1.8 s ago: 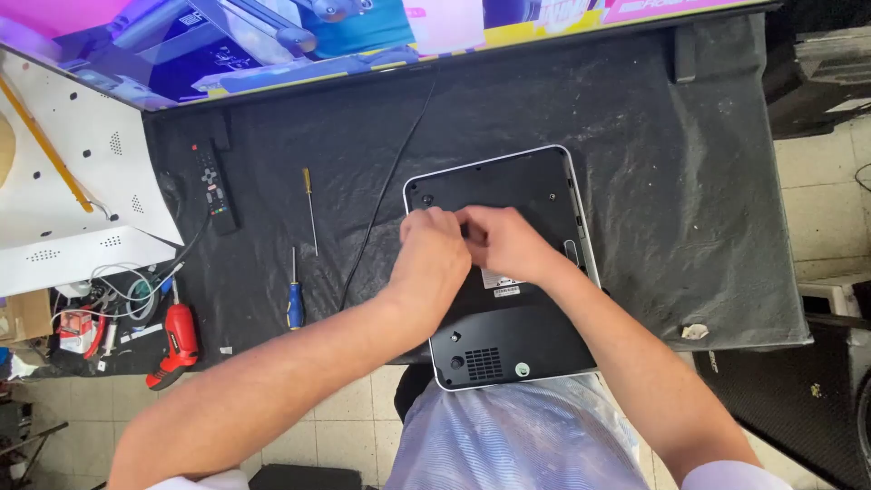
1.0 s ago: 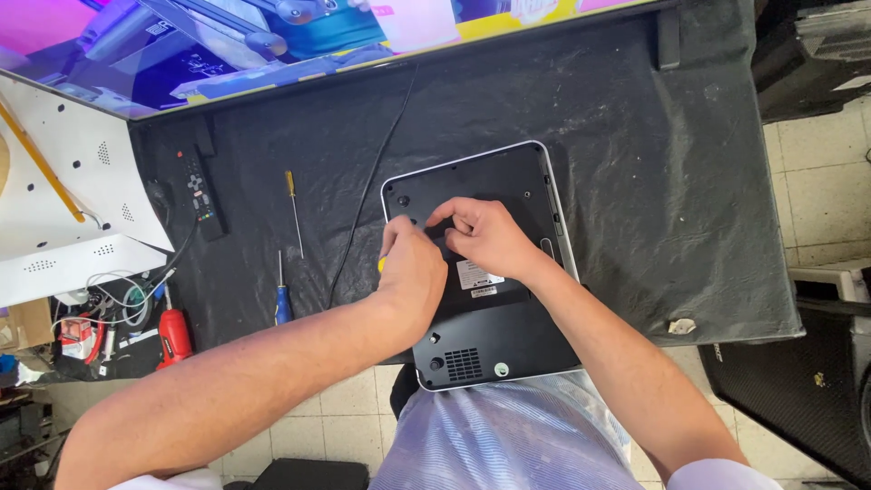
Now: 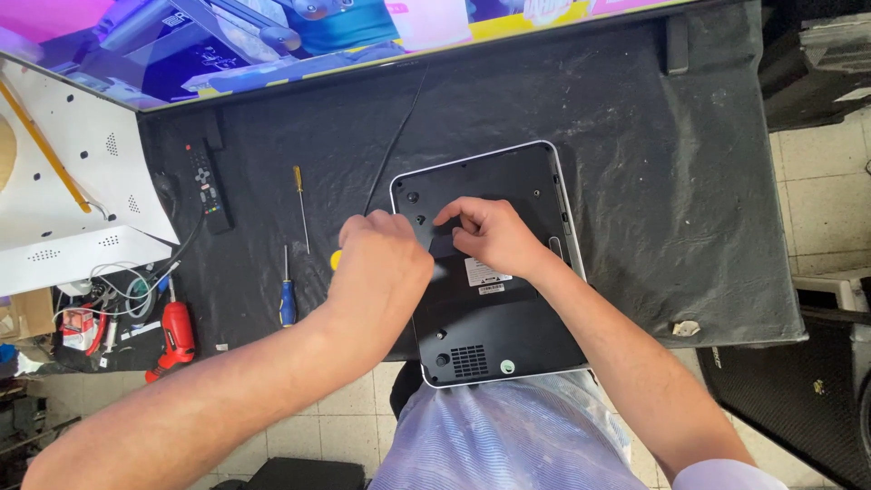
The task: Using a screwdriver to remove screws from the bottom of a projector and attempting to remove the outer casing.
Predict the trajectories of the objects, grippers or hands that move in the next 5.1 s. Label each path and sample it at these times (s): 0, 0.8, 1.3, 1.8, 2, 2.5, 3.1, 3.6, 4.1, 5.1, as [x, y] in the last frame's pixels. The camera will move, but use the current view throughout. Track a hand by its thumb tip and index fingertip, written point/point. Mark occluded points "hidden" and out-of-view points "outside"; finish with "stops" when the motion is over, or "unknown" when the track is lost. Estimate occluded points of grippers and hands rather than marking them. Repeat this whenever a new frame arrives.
large blue and yellow screwdriver: [339, 260] [383, 372] [416, 396] [424, 388] [419, 390] [408, 397] [394, 405] [398, 401] [372, 429] [345, 438]
left hand: [386, 272]/[380, 268] [351, 396]/[360, 398] [384, 446]/[400, 441] [401, 413]/[408, 417] [423, 397]/[431, 396] [406, 408]/[426, 415] [421, 381]/[421, 383] [421, 398]/[421, 394] [407, 409]/[415, 425] [396, 420]/[399, 418]
right hand: [459, 233]/[440, 223] [443, 227]/[441, 242] [452, 228]/[451, 250] [495, 181]/[476, 188] [504, 188]/[481, 191] [513, 194]/[490, 197] [510, 192]/[489, 200] [511, 194]/[492, 203] [509, 198]/[489, 205] [470, 276]/[463, 279]

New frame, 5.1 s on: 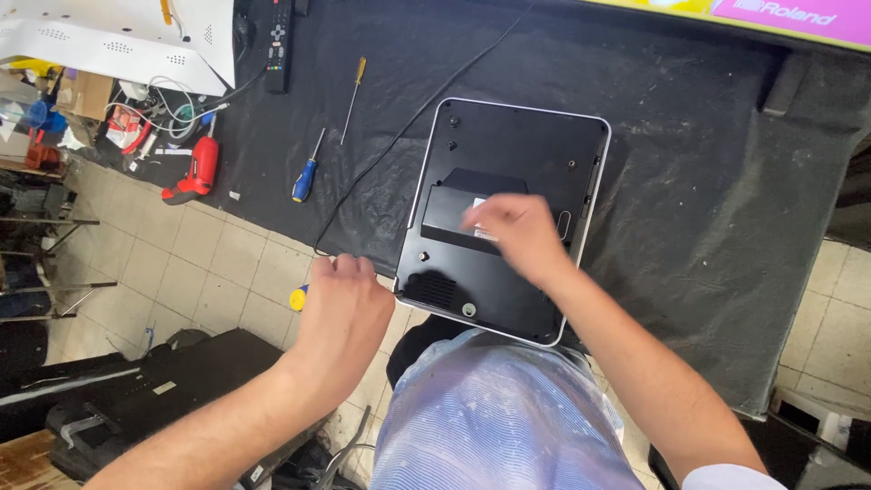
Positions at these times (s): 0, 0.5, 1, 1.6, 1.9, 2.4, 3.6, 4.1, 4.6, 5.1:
large blue and yellow screwdriver: [301, 298] [316, 307] [375, 299] [376, 299] [376, 299] [374, 302] [374, 300] [361, 315] [317, 336] [418, 307]
left hand: [350, 306]/[353, 306] [372, 303]/[370, 307] [343, 312]/[357, 305] [396, 316]/[359, 277] [397, 305]/[387, 288] [399, 300]/[392, 290] [402, 296]/[395, 292] [397, 297]/[383, 285] [391, 307]/[384, 309] [437, 317]/[420, 282]
right hand: [471, 215]/[463, 215] [395, 298]/[411, 302] [402, 299]/[405, 300] [394, 303]/[395, 286] [387, 312]/[386, 271] [360, 323]/[351, 293] [358, 313]/[339, 288] [395, 277]/[380, 265] [414, 311]/[409, 289] [464, 312]/[457, 287]

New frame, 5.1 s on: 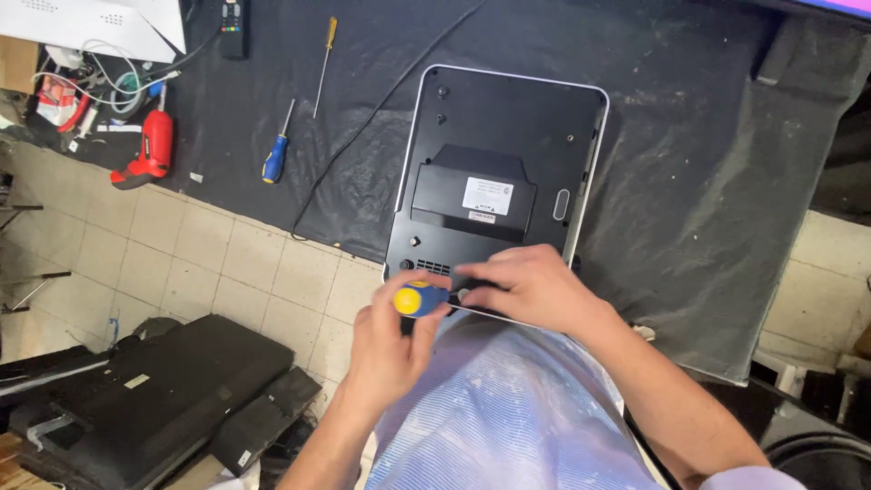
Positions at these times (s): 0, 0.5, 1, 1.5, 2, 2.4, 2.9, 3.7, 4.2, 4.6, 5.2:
large blue and yellow screwdriver: [421, 299] [452, 312] [475, 302] [470, 317] [465, 312] [464, 307] [460, 310] [464, 310] hidden hidden hidden
left hand: [441, 309]/[421, 272] [470, 319]/[459, 289] [458, 330]/[474, 309] [501, 339]/[458, 285] [478, 341]/[445, 282] [487, 326]/[425, 332] [473, 330]/[422, 333] [418, 338]/[454, 327] [432, 326]/[455, 325] [436, 327]/[457, 308] [442, 328]/[456, 334]
right hand: [465, 299]/[456, 273] [478, 304]/[467, 288] [464, 308]/[468, 297] [462, 318]/[463, 299] [466, 313]/[468, 301] [455, 321]/[468, 297] [459, 319]/[466, 297] [478, 320]/[454, 294] [465, 320]/[467, 278] [471, 326]/[471, 334] [479, 322]/[481, 331]

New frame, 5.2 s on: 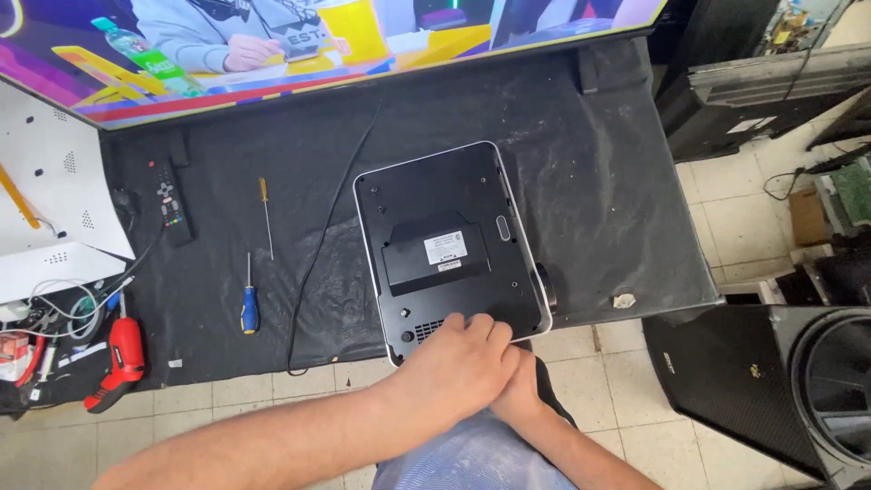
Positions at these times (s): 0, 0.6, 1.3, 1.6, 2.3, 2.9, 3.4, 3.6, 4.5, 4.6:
large blue and yellow screwdriver: hidden hidden [459, 343] [456, 345] [417, 365] hidden hidden hidden hidden hidden
black projector with white rim: [448, 250] [448, 250] [448, 250] [448, 250] [448, 250] [448, 250] [454, 251] [456, 251] [473, 249] [473, 249]
left hand: [473, 367]/[487, 364] [457, 358]/[461, 365] [478, 366]/[465, 350] [471, 360]/[464, 346] [451, 371]/[445, 372] [503, 361]/[497, 372] [517, 351]/[525, 376] [525, 347]/[534, 370] [528, 348]/[546, 321] [520, 348]/[535, 335]
right hand: [500, 361]/[505, 367] [486, 360]/[497, 367] [469, 364]/[476, 363] [469, 361]/[476, 360] [476, 355]/[482, 322] [540, 347]/[527, 349] [595, 342]/[592, 340] [590, 331]/[595, 344] [538, 337]/[534, 322] [547, 336]/[538, 320]

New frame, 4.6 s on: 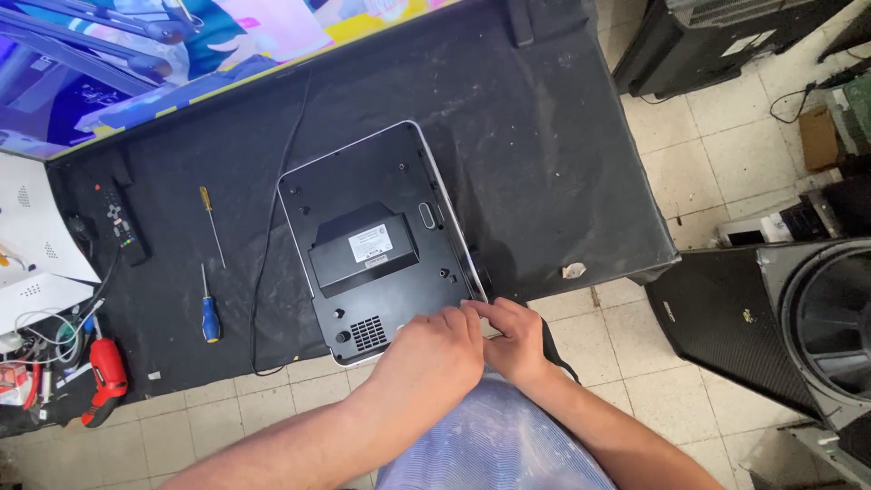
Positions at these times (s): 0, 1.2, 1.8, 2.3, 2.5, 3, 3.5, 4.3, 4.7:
left hand: [432, 343]/[448, 328] [492, 348]/[440, 328] [444, 327]/[473, 289] [478, 338]/[451, 313] [433, 345]/[456, 328] [432, 347]/[445, 334] [434, 345]/[447, 344] [494, 354]/[443, 310] [497, 343]/[453, 317]
right hand: [482, 320]/[467, 306] [474, 313]/[476, 323] [484, 319]/[498, 335] [465, 343]/[470, 322] [466, 327]/[463, 303] [466, 337]/[467, 296] [475, 320]/[465, 319] [473, 318]/[486, 334] [474, 324]/[475, 321]

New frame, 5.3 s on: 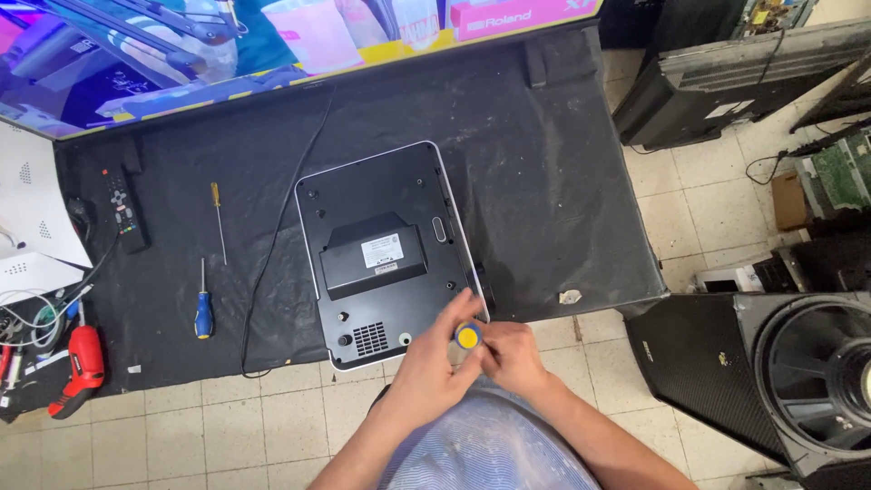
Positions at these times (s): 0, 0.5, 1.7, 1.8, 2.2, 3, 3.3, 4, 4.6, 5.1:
large blue and yellow screwdriver: [468, 336] [476, 339] [457, 335] [453, 338] [437, 349] [427, 226] [447, 232] stops
left hand: [479, 351]/[472, 290] [472, 353]/[477, 301] [475, 343]/[464, 316] [472, 342]/[459, 316] [465, 352]/[445, 321] [450, 238]/[427, 217] [455, 247]/[446, 215] [445, 238]/[443, 234] [458, 237]/[449, 222] [458, 243]/[455, 219]
right hand: [478, 342]/[474, 344] [475, 346]/[467, 321] [475, 343]/[473, 303] [473, 343]/[471, 303] [464, 335]/[463, 316] [535, 256]/[529, 259] [489, 210]/[493, 235] [425, 221]/[467, 234] [443, 232]/[466, 214] [445, 233]/[465, 225]

